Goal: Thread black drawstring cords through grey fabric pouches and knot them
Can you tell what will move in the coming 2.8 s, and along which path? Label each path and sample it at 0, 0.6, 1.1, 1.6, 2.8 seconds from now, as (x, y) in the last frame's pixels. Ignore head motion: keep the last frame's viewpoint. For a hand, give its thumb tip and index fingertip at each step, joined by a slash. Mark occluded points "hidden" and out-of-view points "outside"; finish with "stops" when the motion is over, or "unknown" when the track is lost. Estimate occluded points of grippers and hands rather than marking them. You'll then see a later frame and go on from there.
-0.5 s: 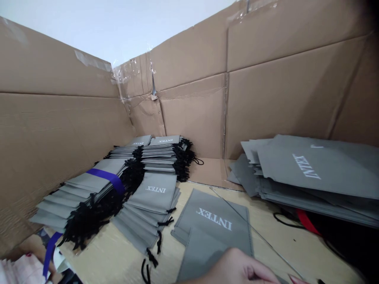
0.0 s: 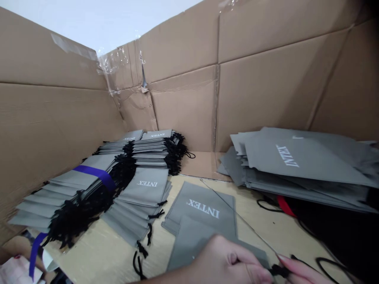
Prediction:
grey fabric pouch: (198, 248) (206, 271) (215, 283) (217, 280) (210, 283)
black drawstring cord: (280, 271) (266, 270) (265, 266) (267, 272) hidden
left hand: (273, 275)/outside (272, 279)/(266, 277) outside (274, 283)/outside outside

